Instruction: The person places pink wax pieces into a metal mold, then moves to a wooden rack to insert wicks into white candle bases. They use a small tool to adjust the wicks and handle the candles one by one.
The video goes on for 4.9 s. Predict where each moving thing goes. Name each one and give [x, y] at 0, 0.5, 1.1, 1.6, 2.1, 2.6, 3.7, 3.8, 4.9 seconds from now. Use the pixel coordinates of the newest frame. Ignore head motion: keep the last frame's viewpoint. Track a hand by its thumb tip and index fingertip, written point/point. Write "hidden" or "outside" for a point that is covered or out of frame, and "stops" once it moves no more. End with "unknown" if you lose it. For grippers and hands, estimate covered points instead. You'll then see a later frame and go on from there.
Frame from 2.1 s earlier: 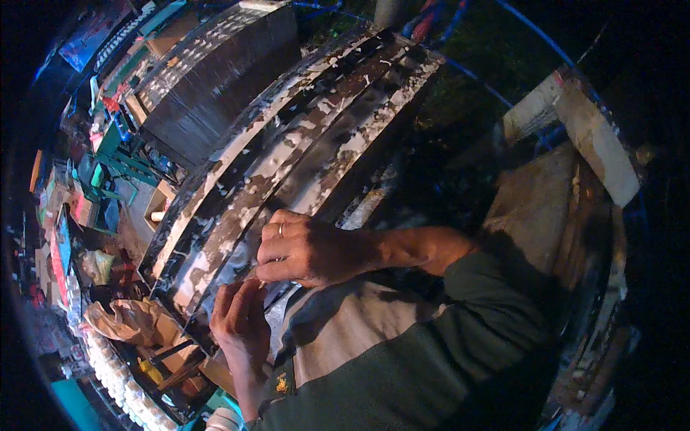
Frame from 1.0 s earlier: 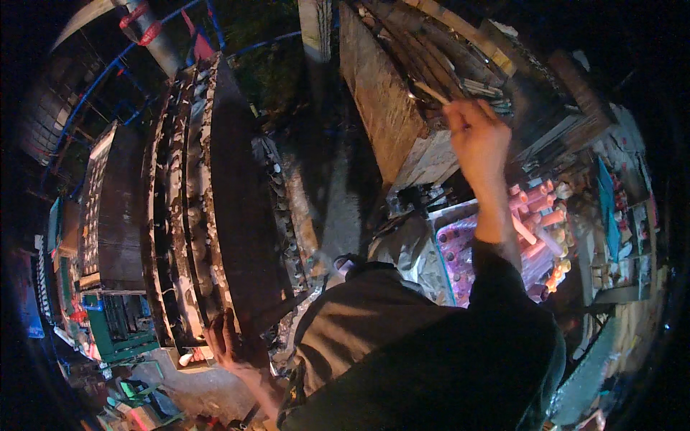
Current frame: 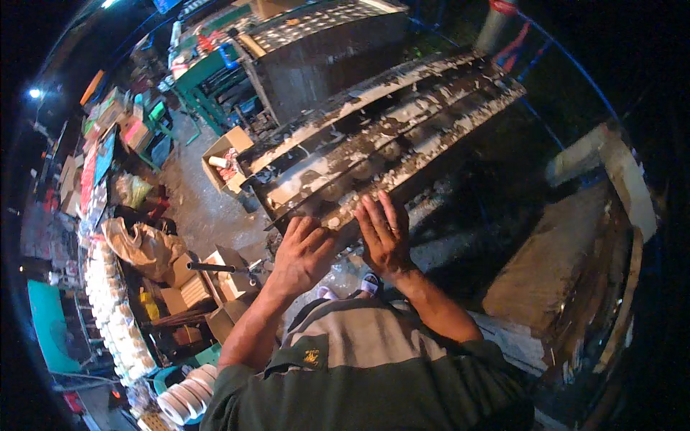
left hand: [328, 254]/[335, 233] [293, 267]/[285, 260] [206, 272]/[198, 263] [210, 275]/[206, 266] [201, 260]/[204, 252] [196, 233]/[193, 233] [139, 189]/[139, 190] [137, 178]/[137, 180] [141, 97]/[141, 96]
right hand: [366, 230]/[361, 207] [375, 235]/[385, 220] [286, 244]/[290, 232] [294, 236]/[304, 229] [256, 224]/[265, 212] [211, 213]/[216, 203] [176, 146]/[181, 146] [169, 143]/[174, 141] [152, 81]/[157, 80]

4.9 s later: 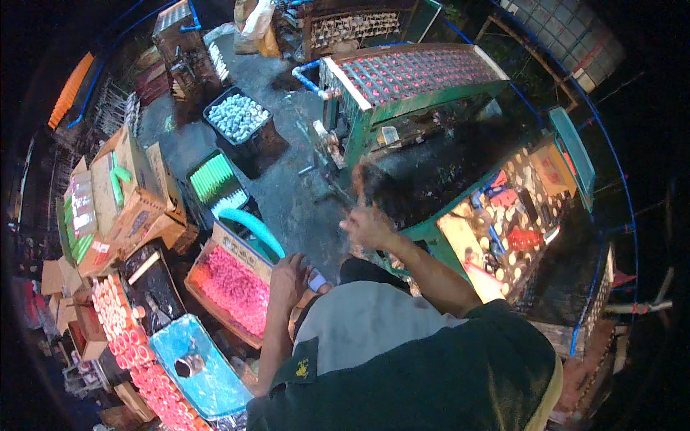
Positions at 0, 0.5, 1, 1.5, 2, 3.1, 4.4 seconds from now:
left hand: [309, 268]/[303, 257] [283, 220]/[274, 213] [288, 182]/[279, 180] [297, 152]/[290, 146] [298, 154]/[290, 150] [280, 154]/[274, 152] [221, 144]/[218, 145]
right hand: [344, 226]/[351, 221] [403, 86]/[402, 77] [399, 70]/[396, 67] [394, 74]/[386, 70] [394, 76]/[389, 72] [391, 87]/[399, 80] [365, 118]/[381, 116]

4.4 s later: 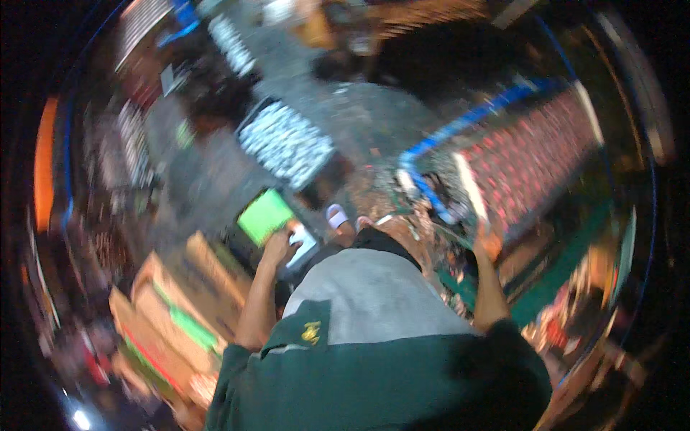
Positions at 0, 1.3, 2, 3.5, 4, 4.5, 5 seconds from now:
left hand: [301, 242]/[293, 234] [304, 261]/[305, 268] [361, 275]/[363, 279] [123, 237]/[125, 243] [102, 285]/[107, 294] [104, 322]/[107, 330] [114, 347]/[117, 357]
right hand: [480, 220]/[494, 213] [398, 148]/[402, 142] [362, 100]/[367, 93] [126, 210]/[131, 203] [123, 281]/[125, 278] [111, 278]/[112, 273] [111, 316]/[112, 313]

